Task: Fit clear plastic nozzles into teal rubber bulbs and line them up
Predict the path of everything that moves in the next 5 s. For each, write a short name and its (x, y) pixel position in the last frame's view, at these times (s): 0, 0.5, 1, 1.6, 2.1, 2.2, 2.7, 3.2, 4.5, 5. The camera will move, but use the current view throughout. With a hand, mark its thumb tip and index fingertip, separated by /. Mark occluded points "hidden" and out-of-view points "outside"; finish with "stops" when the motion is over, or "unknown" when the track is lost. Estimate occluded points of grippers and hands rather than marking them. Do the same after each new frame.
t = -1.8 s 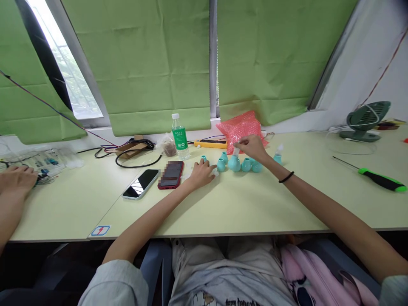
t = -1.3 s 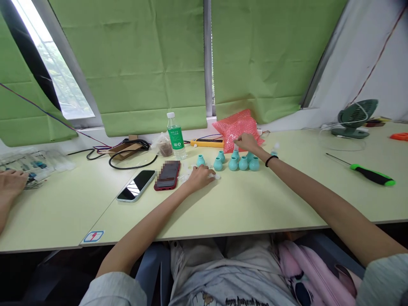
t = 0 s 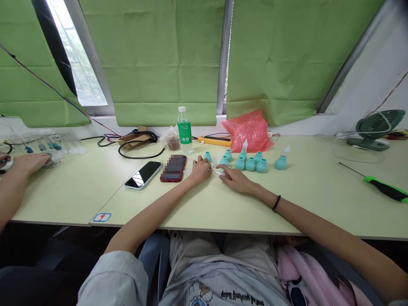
left hand: (211, 169)/(210, 170) (211, 170)/(216, 167) (213, 169)/(213, 169) (220, 172)/(223, 172) (219, 178)/(220, 177) (218, 186)/(219, 184) (219, 174)/(221, 173) (221, 174)/(221, 171) stops
right hand: (222, 176)/(217, 169) (228, 177)/(220, 175) (224, 179)/(220, 174) (223, 178)/(224, 172) stops

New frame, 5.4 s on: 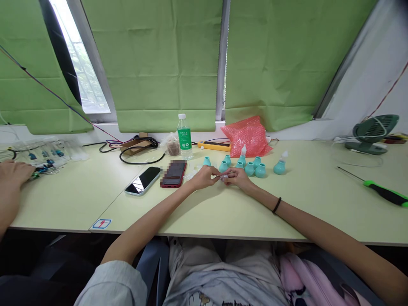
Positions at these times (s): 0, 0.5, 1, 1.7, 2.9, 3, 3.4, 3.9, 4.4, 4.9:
teal rubber bulb: (207, 162) (207, 162) (207, 162) (207, 162) (214, 179) (213, 178) (212, 179) (211, 180) (213, 180) (214, 181)
left hand: (220, 179)/(225, 178) (222, 172)/(223, 169) (224, 176)/(226, 176) (222, 168)/(220, 179) (225, 182)/(221, 177) (225, 183)/(221, 178) (223, 184)/(220, 185) (220, 185)/(216, 188) (219, 183)/(217, 182) (220, 185)/(219, 181)
right hand: (223, 180)/(224, 176) (222, 179)/(223, 171) (221, 179)/(221, 171) (222, 178)/(219, 174) (229, 173)/(228, 168) (229, 176)/(228, 170) (229, 182)/(224, 174) (226, 183)/(222, 176) (223, 179)/(219, 177) (222, 178)/(220, 179)

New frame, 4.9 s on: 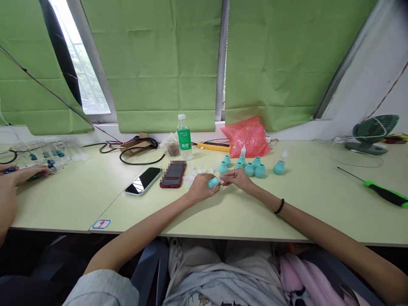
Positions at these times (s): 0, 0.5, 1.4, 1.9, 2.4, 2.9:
teal rubber bulb: (214, 182) (211, 182) (227, 182) (228, 183) (227, 180) (226, 180)
left hand: (219, 186)/(218, 182) (216, 169)/(219, 185) (205, 177)/(208, 177) (212, 170)/(212, 170) (212, 171)/(209, 174) (215, 171)/(209, 174)
right hand: (221, 178)/(219, 180) (220, 175)/(216, 173) (223, 170)/(219, 176) (221, 176)/(219, 183) (220, 177)/(220, 185) (218, 178)/(218, 183)

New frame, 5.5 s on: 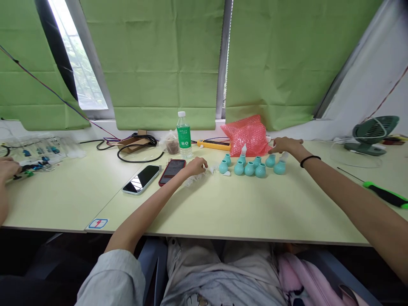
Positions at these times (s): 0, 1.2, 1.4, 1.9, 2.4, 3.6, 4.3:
clear plastic nozzle base: hidden (210, 175) (210, 175) (210, 173) (220, 177) stops
left hand: (204, 170)/(207, 168) (205, 165)/(204, 163) (204, 161)/(203, 162) (205, 163)/(203, 159) (220, 182)/(218, 179) (219, 178)/(218, 177) (221, 180)/(223, 178)

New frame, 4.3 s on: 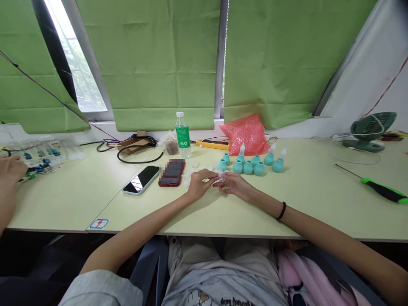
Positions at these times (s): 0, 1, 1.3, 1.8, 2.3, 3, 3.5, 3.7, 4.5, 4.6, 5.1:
teal rubber bulb: (238, 167) (238, 167) (238, 167) (238, 167) (237, 168) (229, 177) (229, 180) (230, 182) (233, 186) (232, 185) (232, 181)
left hand: (219, 179)/(221, 177) (218, 175)/(220, 175) (219, 176)/(223, 184) (218, 178)/(222, 180) (216, 172)/(221, 172) (213, 170)/(217, 170) (218, 178)/(221, 176) (220, 180)/(222, 177) (224, 183)/(227, 179) (221, 179)/(225, 174) (213, 184)/(213, 179)
right hand: (222, 176)/(221, 179) (221, 178)/(218, 174) (222, 179)/(218, 169) (222, 179)/(219, 165) (238, 166)/(243, 164) (226, 181)/(225, 173) (228, 181)/(223, 177) (228, 183)/(223, 179) (223, 188)/(223, 189) (223, 180)/(221, 184) (225, 178)/(224, 179)

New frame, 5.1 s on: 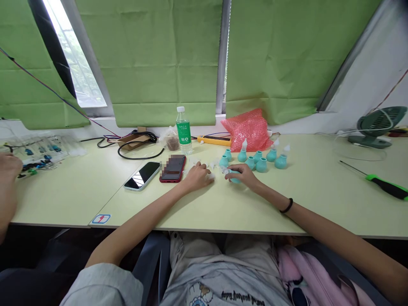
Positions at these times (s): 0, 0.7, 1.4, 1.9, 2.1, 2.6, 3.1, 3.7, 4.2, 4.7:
teal rubber bulb: (234, 177) (233, 180) (232, 180) (232, 182) (232, 182) (238, 165) (236, 158) stops
clear plastic nozzle base: (226, 172) (224, 177) (224, 178) (224, 179) (223, 179) (231, 156) (238, 150) stops
clear plastic nozzle tip: (211, 176) (217, 175) (219, 175) (218, 177) (218, 177) (228, 151) (239, 146) stops
clear plastic nozzle base: hidden hidden hidden hidden hidden (228, 168) (228, 168) hidden hidden (221, 182)
left hand: (214, 181)/(214, 175) (217, 178)/(220, 175) (219, 177)/(223, 175) (219, 179)/(223, 176) (218, 179)/(222, 176) (217, 165)/(221, 162) (215, 179)/(218, 174) (208, 177)/(211, 173) (218, 179)/(221, 179) (211, 177)/(216, 176)
right hand: (227, 175)/(226, 175) (224, 181)/(223, 176) (225, 181)/(223, 176) (223, 183)/(221, 181) (223, 184)/(221, 182) (228, 159)/(229, 160) (234, 151)/(239, 150) (217, 164)/(213, 158) (217, 159)/(215, 158) (221, 176)/(219, 180)

